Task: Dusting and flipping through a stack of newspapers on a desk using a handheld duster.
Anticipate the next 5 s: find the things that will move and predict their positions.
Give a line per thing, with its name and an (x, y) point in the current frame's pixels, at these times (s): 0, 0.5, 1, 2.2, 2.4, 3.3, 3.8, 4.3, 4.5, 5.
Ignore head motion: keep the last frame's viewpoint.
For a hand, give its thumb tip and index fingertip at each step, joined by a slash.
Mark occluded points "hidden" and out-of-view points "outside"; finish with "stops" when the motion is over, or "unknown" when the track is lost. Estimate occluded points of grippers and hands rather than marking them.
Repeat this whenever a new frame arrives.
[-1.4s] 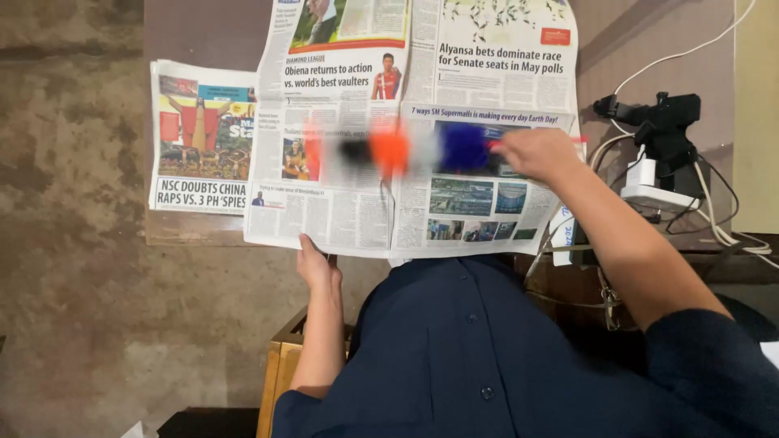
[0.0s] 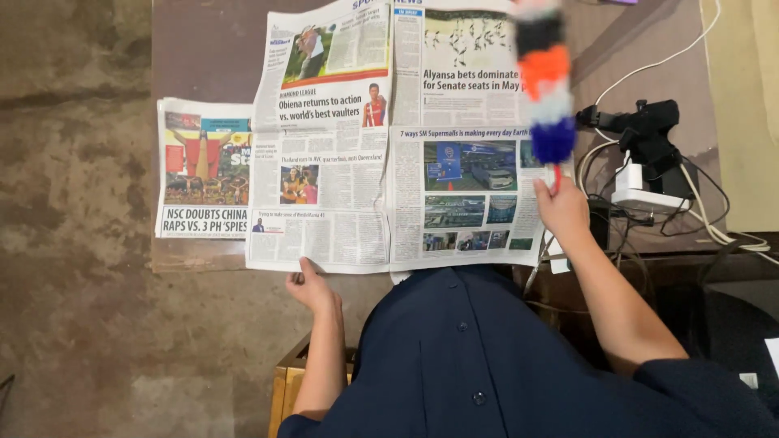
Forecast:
multicolored feather duster with red handle: (551, 119) (571, 135) (576, 132) (602, 141) (599, 138) (636, 95) (625, 114) (626, 115) stops
open broadsheet newspaper: (391, 129) (390, 132) (389, 127) (399, 132) (398, 129) (411, 112) stops
left hand: (305, 252)/(295, 264) (308, 252)/(267, 273) (436, 274)/(446, 258) (436, 261)/(436, 257) (437, 260)/(441, 254) (421, 254)/(434, 246) (435, 258)/(434, 254) (433, 255)/(437, 252) (437, 258)/(443, 251) (439, 261)/(443, 255)
right hand: (535, 182)/(552, 195) (551, 197)/(564, 211) (547, 199)/(560, 206) (561, 200)/(573, 208) (562, 200)/(573, 210) (567, 158)/(585, 162) (569, 166)/(582, 171) (580, 162)/(588, 167) (584, 162)/(593, 166) (588, 163)/(596, 168)

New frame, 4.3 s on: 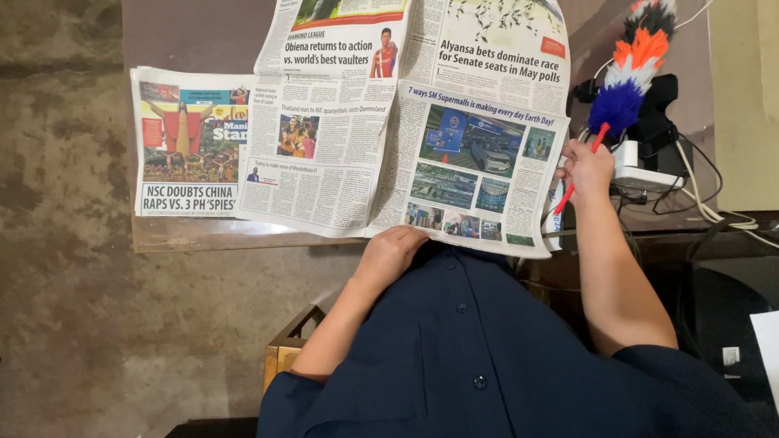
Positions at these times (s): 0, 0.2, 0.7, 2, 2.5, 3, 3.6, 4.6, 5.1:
multicolored feather duster with red handle: (623, 88) (626, 89) (629, 88) (602, 82) (603, 80) (605, 76) (614, 38) (668, 16) (654, 32)
open broadsheet newspaper: (398, 85) (399, 88) (396, 89) (394, 93) (411, 98) (405, 100) (403, 105) (422, 124) (420, 112)
left hand: (422, 238)/(426, 234) (426, 240)/(433, 234) (428, 244)/(432, 238) (419, 235)/(412, 228) (314, 218)/(324, 207) (236, 195)/(256, 183) (271, 109)/(259, 120) (262, 146)/(267, 148) (316, 132)/(355, 127)
right hand: (574, 138)/(581, 144) (578, 138)/(587, 143) (582, 140)/(590, 144) (555, 147)/(576, 152) (551, 149)/(574, 150) (558, 141)/(574, 148) (569, 110)/(573, 124) (601, 106)/(617, 107) (583, 107)/(589, 110)

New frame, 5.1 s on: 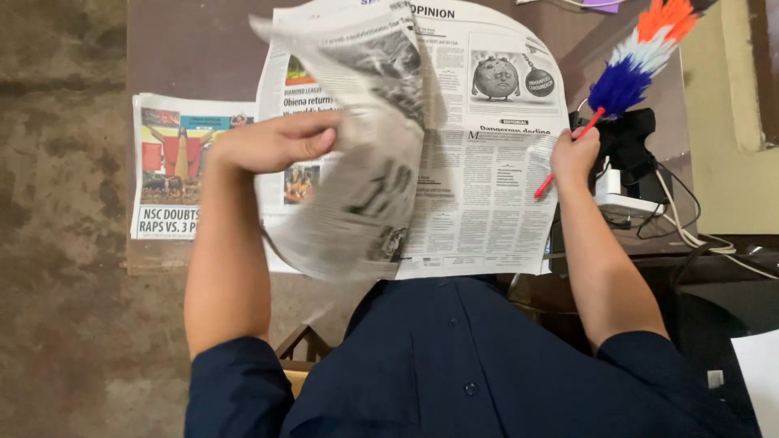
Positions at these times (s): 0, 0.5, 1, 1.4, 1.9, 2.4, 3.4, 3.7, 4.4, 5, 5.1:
multicolored feather duster with red handle: (632, 66) (589, 71) (589, 74) (597, 98) (598, 82) (351, 72) (466, 69) (460, 72) (438, 154) (588, 125) (595, 123)
open broadsheet newspaper: (416, 130) (390, 131) (387, 130) (393, 124) (394, 124) (405, 121) (396, 112) (393, 120) (397, 126) (398, 107) (398, 106)
left hand: (318, 139)/(355, 138) (519, 197)/(514, 166) (432, 169)/(407, 132) (441, 162)/(416, 126) (443, 157)/(417, 122) (389, 146)/(397, 156) (249, 110)/(238, 117) (245, 120)/(232, 120) (283, 137)/(264, 122) (454, 258)/(472, 244) (464, 250)/(469, 246)
right hand: (569, 131)/(575, 135) (560, 120)/(559, 137) (545, 143)/(558, 148) (546, 166)/(564, 171) (534, 175)/(562, 171) (387, 193)/(404, 176) (449, 135)/(454, 148) (455, 138)/(454, 150) (497, 198)/(495, 196) (545, 188)/(564, 188) (548, 182)/(570, 182)

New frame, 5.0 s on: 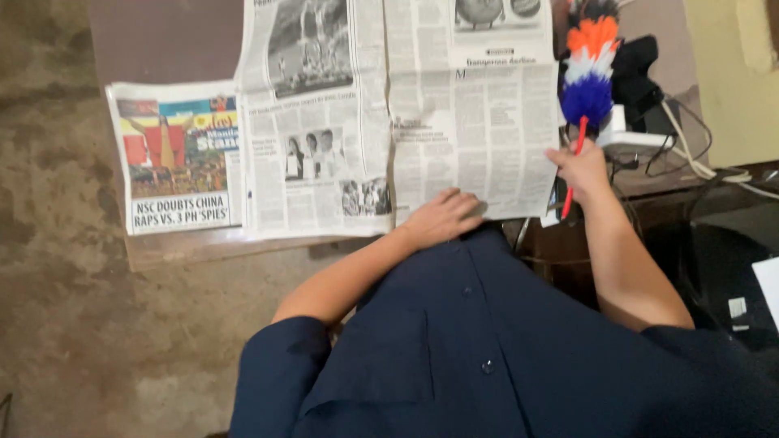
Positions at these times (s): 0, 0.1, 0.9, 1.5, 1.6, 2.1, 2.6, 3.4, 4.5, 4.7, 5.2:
multicolored feather duster with red handle: (588, 79) (596, 75) (609, 86) (601, 82) (610, 83) (602, 86) (526, 77) (429, 52) (423, 63) (378, 176) (390, 179)
open broadsheet newspaper: (389, 83) (389, 81) (387, 90) (399, 104) (397, 102) (386, 105) (386, 119) (384, 102) stops
left hand: (463, 232)/(481, 215) (472, 222)/(478, 218) (458, 199)/(442, 200) (334, 180)/(342, 175) (321, 189)/(339, 177) (301, 221)/(320, 202) (361, 211)/(348, 193) (357, 226)/(370, 233) (238, 212)/(239, 218) stops
right hand: (548, 150)/(568, 148) (551, 144)/(575, 141) (584, 125)/(576, 141) (554, 153)/(573, 153) (554, 152)/(574, 154) (557, 157)/(566, 160) (528, 114)/(533, 117) (430, 88)/(448, 88) (436, 111)/(438, 106) (430, 158)/(432, 153) (450, 155)/(443, 152)

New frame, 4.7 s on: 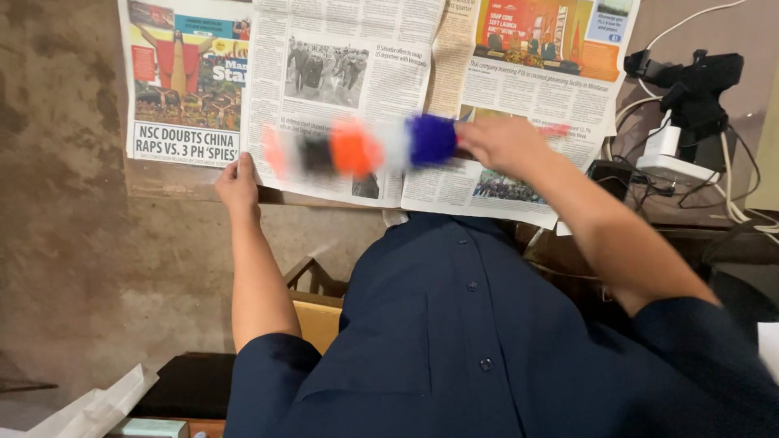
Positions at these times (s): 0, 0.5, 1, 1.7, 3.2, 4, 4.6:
multicolored feather duster with red handle: (405, 142) (419, 149) (482, 136) (665, 113) (603, 87) (542, 76) (554, 71)
open broadsheet newspaper: (432, 55) (428, 49) (427, 51) (437, 39) (437, 42) (436, 62) (436, 47)
left hand: (243, 154)/(246, 158) (248, 156)/(250, 160) (250, 160)/(249, 163) (496, 211)/(504, 204) (452, 165)/(457, 163) (305, 189)/(307, 180) (244, 134)/(251, 141)
right hand: (467, 134)/(471, 128) (491, 135)/(484, 130) (526, 168)/(530, 177) (598, 157)/(616, 165) (593, 138)/(590, 144) (561, 128)/(564, 129) (568, 126)/(564, 132)

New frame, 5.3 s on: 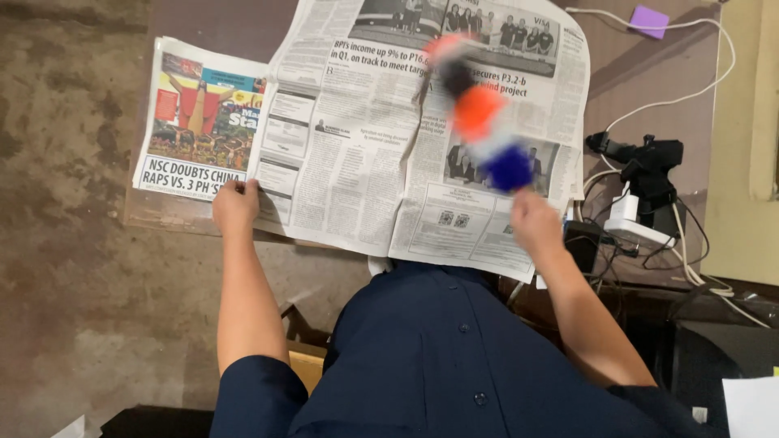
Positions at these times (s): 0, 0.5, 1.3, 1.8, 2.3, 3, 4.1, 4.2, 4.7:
multicolored feather duster with red handle: (497, 150) (421, 147) (606, 156) (616, 154) (617, 152) (638, 150) (602, 131) (607, 126) (617, 145)
open broadsheet newspaper: (419, 109) (419, 107) (419, 104) (421, 103) (421, 95) (417, 91) (402, 104) (400, 102) (415, 108)
left hand: (251, 183)/(245, 188) (249, 181)/(244, 188) (451, 249)/(450, 246) (454, 248)/(456, 244) (453, 255)/(459, 242) (494, 257)/(500, 249) (503, 265)/(542, 259) (512, 268)/(547, 249) (525, 193)/(527, 194)
right hand: (513, 198)/(518, 207) (482, 165)/(482, 170) (569, 198)/(579, 203) (570, 194)/(585, 199) (569, 195)/(588, 199) (580, 189)/(593, 195) (559, 160)/(560, 177) (575, 152)/(561, 167) (569, 172)/(572, 186)

